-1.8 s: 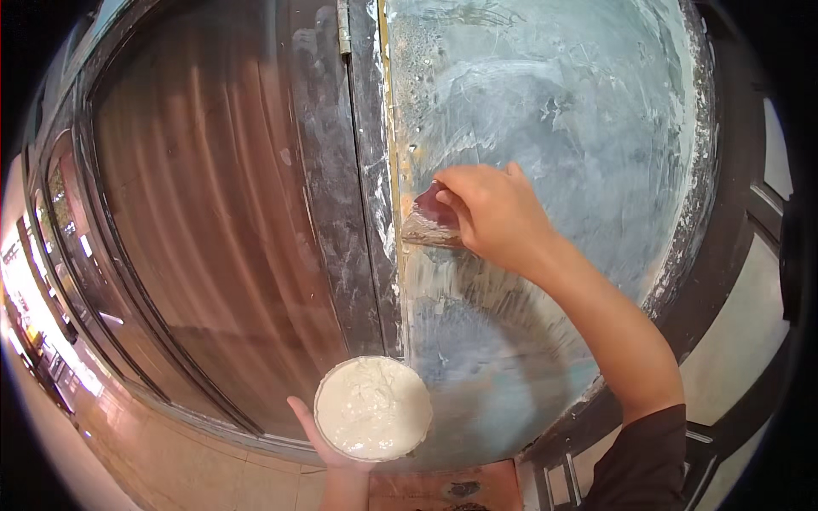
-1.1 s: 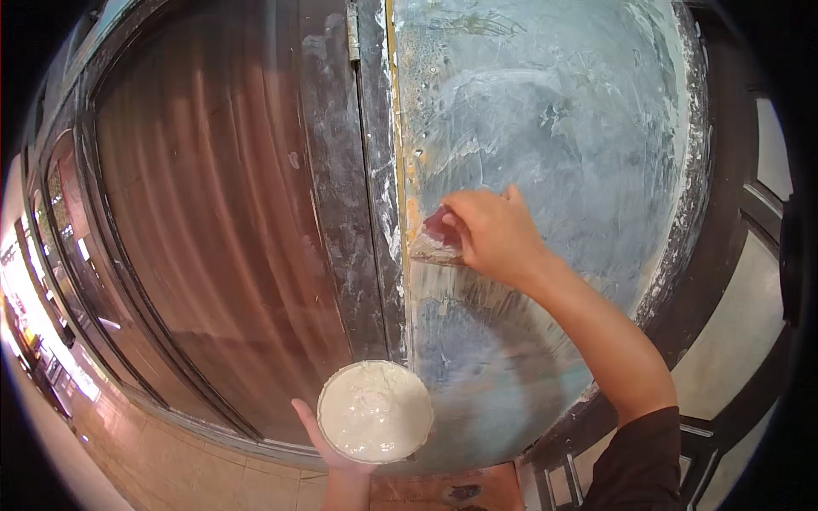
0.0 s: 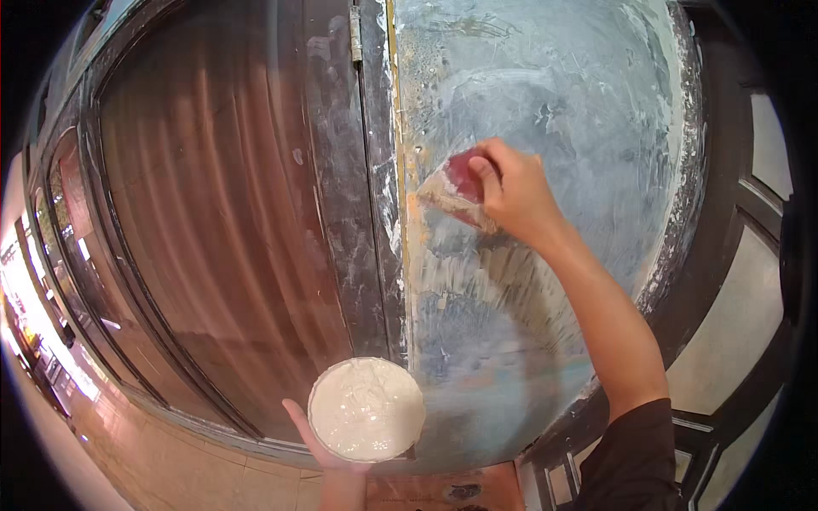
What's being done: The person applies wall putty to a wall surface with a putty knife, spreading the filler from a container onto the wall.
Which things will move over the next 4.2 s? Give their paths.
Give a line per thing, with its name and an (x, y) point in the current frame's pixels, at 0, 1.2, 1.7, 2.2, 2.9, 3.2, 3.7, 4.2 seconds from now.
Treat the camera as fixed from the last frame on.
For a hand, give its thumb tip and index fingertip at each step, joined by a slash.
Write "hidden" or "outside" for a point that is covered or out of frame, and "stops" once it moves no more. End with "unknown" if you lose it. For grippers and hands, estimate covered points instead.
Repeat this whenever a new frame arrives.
round tub of white putty: (366, 410) (349, 388) (351, 388) (353, 388) (361, 398) (366, 400) (376, 402) (356, 398)
red putty knife: (458, 189) (425, 327) (425, 319) (428, 310) (408, 307) (405, 306) (427, 271) (467, 226)
left hand: (285, 402)/(344, 367) (262, 380)/(325, 343) unknown
right hand: (474, 162)/(472, 162) (449, 374)/(432, 362) (442, 376)/(436, 358) (448, 367)/(438, 348) (432, 375)/(421, 353) (427, 373)/(416, 351) (450, 313)/(431, 299) (492, 210)/(480, 191)

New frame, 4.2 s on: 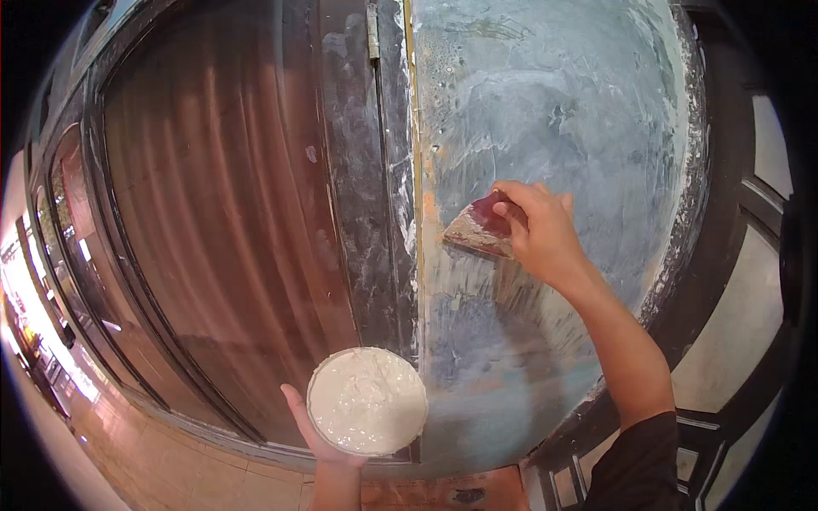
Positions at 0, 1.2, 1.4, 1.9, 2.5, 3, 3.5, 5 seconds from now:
round tub of white putty: (367, 402) (357, 404) (355, 405) (351, 406) (349, 409) (351, 408) (356, 409) (433, 400)
red putty knife: (481, 227) (473, 206) (463, 235) (465, 241) (478, 218) (489, 205) (493, 201) (502, 335)
left hand: (284, 388)/(343, 357) (275, 394)/(333, 358) (272, 398)/(328, 362) (268, 399)/(325, 363) (265, 402)/(319, 368) (269, 401)/(326, 367) (273, 399)/(332, 366) (342, 393)/(408, 352)
right hand: (506, 211)/(494, 192) (495, 183)/(487, 170) (484, 210)/(476, 198) (485, 216)/(478, 203) (500, 198)/(496, 185) (511, 182)/(506, 171) (514, 179)/(510, 168) (520, 378)/(512, 370)

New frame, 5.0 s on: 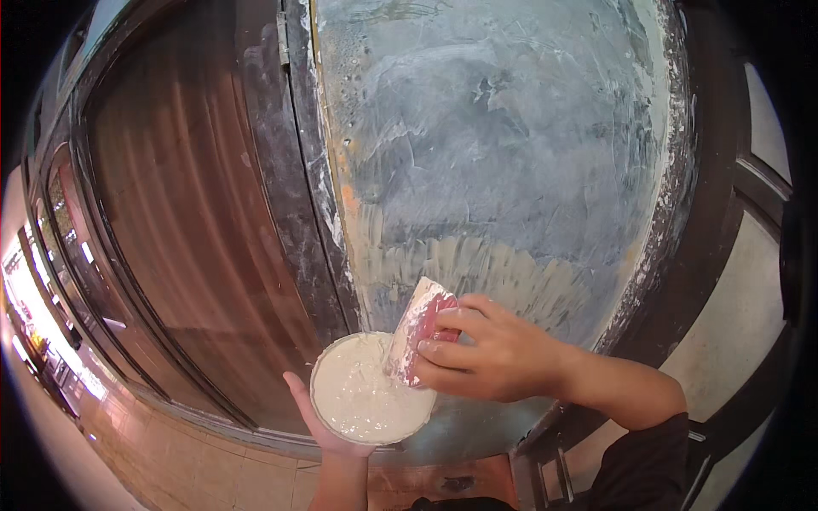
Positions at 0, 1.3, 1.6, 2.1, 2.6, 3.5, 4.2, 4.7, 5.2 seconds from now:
round tub of white putty: (371, 390) (341, 387) (335, 382) (332, 380) (326, 385) (337, 387) (408, 375) (461, 386) (477, 390)
red putty knife: (421, 331) (412, 231) (416, 231) (423, 231) (419, 251) (398, 331) (506, 315) (547, 306) (545, 295)
left hand: (284, 377)/(347, 341) (264, 382)/(319, 350) (257, 376)/(314, 343) (257, 370)/(309, 339) (251, 375)/(300, 344) (261, 366)/(320, 339) (310, 363)/(384, 325) (362, 380)/(436, 336) (377, 389)/(447, 346)
right hand: (441, 377)/(428, 368) (429, 214)/(426, 203) (432, 215)/(431, 202) (442, 213)/(443, 203) (436, 228)/(438, 218) (447, 328)/(431, 318) (519, 369)/(516, 354) (563, 351)/(553, 343) (558, 340)/(552, 327)

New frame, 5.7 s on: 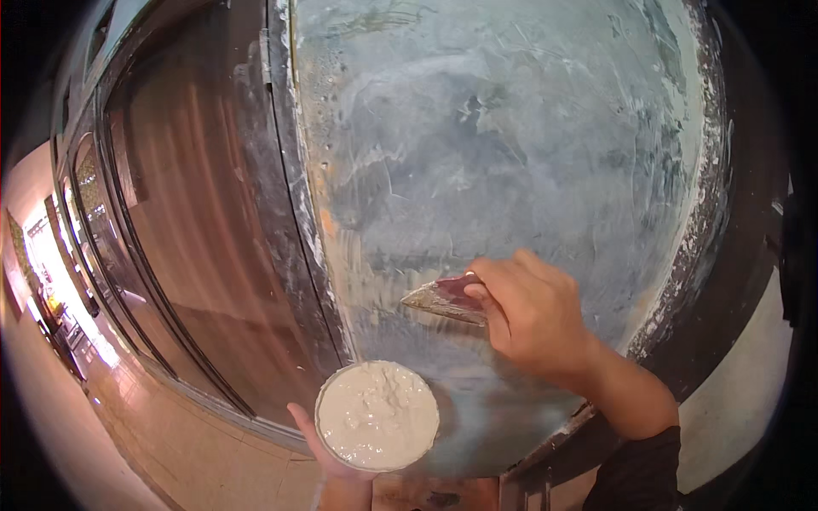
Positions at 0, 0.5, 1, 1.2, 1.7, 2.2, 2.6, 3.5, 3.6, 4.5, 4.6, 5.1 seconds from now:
round tub of white putty: (377, 416) (328, 395) (328, 388) (328, 390) (331, 393) (325, 395) (328, 395) (347, 397) (353, 397) (359, 403) (356, 406) (351, 414)
red putty knife: (447, 299) (397, 267) (405, 257) (401, 266) (413, 254) (410, 269) (413, 279) (437, 338) (444, 342) (444, 335) (438, 334) (410, 308)
left hand: (288, 407)/(351, 372) (251, 387)/(302, 354) (254, 375)/(307, 347) (257, 375)/(311, 348) (256, 379)/(306, 351) (252, 382)/(305, 354) (254, 382)/(307, 354) (259, 386)/(317, 349) (263, 387)/(322, 349) (263, 390)/(321, 355) (260, 392)/(322, 357) (264, 395)/(325, 365)
right hand: (473, 294)/(474, 280) (416, 251)/(415, 237) (422, 242)/(423, 229) (421, 248)/(420, 235) (428, 240)/(430, 229) (432, 249)/(434, 235) (433, 258)/(435, 245) (460, 397)/(438, 383) (467, 403)/(445, 388) (460, 393)/(445, 380) (453, 392)/(436, 379) (457, 318)/(437, 304)

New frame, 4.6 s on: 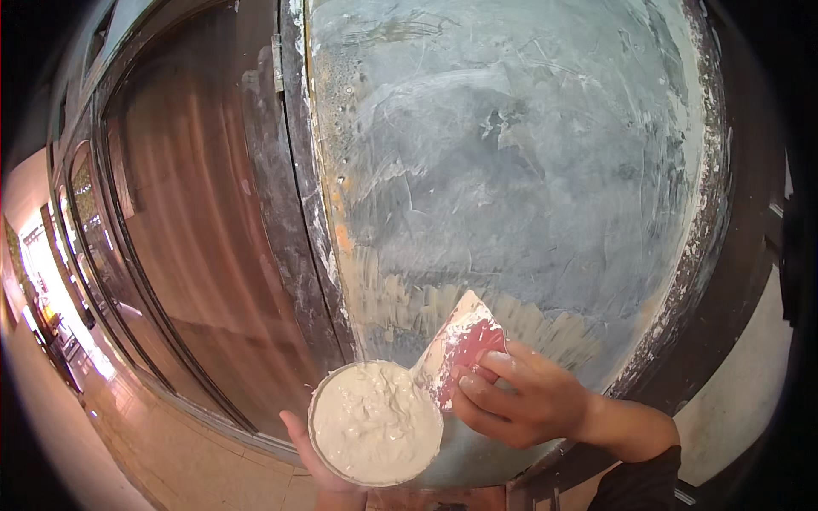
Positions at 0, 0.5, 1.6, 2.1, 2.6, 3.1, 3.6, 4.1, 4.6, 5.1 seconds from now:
round tub of white putty: (376, 423) (370, 430) (344, 426) (338, 423) (332, 411) (348, 415) (358, 421) (374, 426) (358, 422) (345, 419)
red putty knife: (460, 347) (433, 323) (441, 280) (441, 282) (415, 364) (441, 367) (447, 357) (438, 351) (458, 280) (459, 274)
left hand: (275, 412)/(340, 375) (277, 414)/(341, 383) (262, 412)/(311, 382) (256, 407)/(310, 379) (248, 397)/(303, 365) (256, 407)/(313, 366) (263, 414)/(323, 372) (282, 415)/(345, 378) (272, 411)/(327, 377) (263, 407)/(315, 373)
right hand: (477, 404)/(461, 393) (479, 331)/(461, 318) (462, 254)/(461, 243) (458, 259)/(459, 246) (433, 404)/(420, 404) (451, 433)/(438, 419) (456, 421)/(444, 410) (447, 403)/(437, 393) (481, 261)/(482, 247) (480, 252)/(483, 238)

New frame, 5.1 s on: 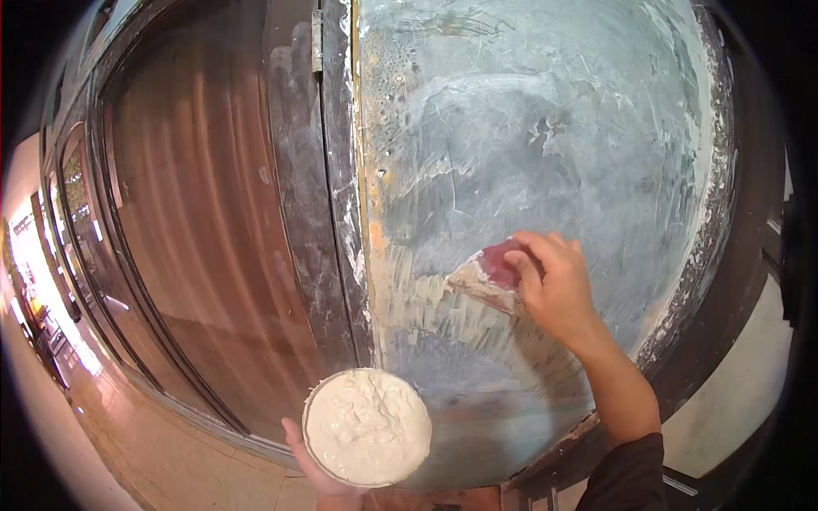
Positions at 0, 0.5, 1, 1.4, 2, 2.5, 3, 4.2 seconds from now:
round tub of white putty: (367, 428) (365, 426) (364, 427) (367, 423) (396, 417) (430, 431) (464, 448) (357, 450)
red putty knife: (488, 277) (490, 269) (485, 288) (486, 307) (508, 376) (544, 380) (572, 375) (489, 274)
left hand: (276, 419)/(333, 381) (277, 417)/(332, 380) (274, 416)/(331, 379) (277, 413)/(338, 374) (290, 415)/(354, 365) (326, 433)/(391, 382) (354, 463)/(420, 403) (271, 464)/(315, 413)
right hand: (511, 256)/(513, 242) (512, 248)/(512, 238) (508, 263)/(509, 254) (529, 314)/(525, 306) (523, 418)/(507, 417) (554, 415)/(546, 417) (580, 407)/(578, 403) (502, 249)/(502, 247)

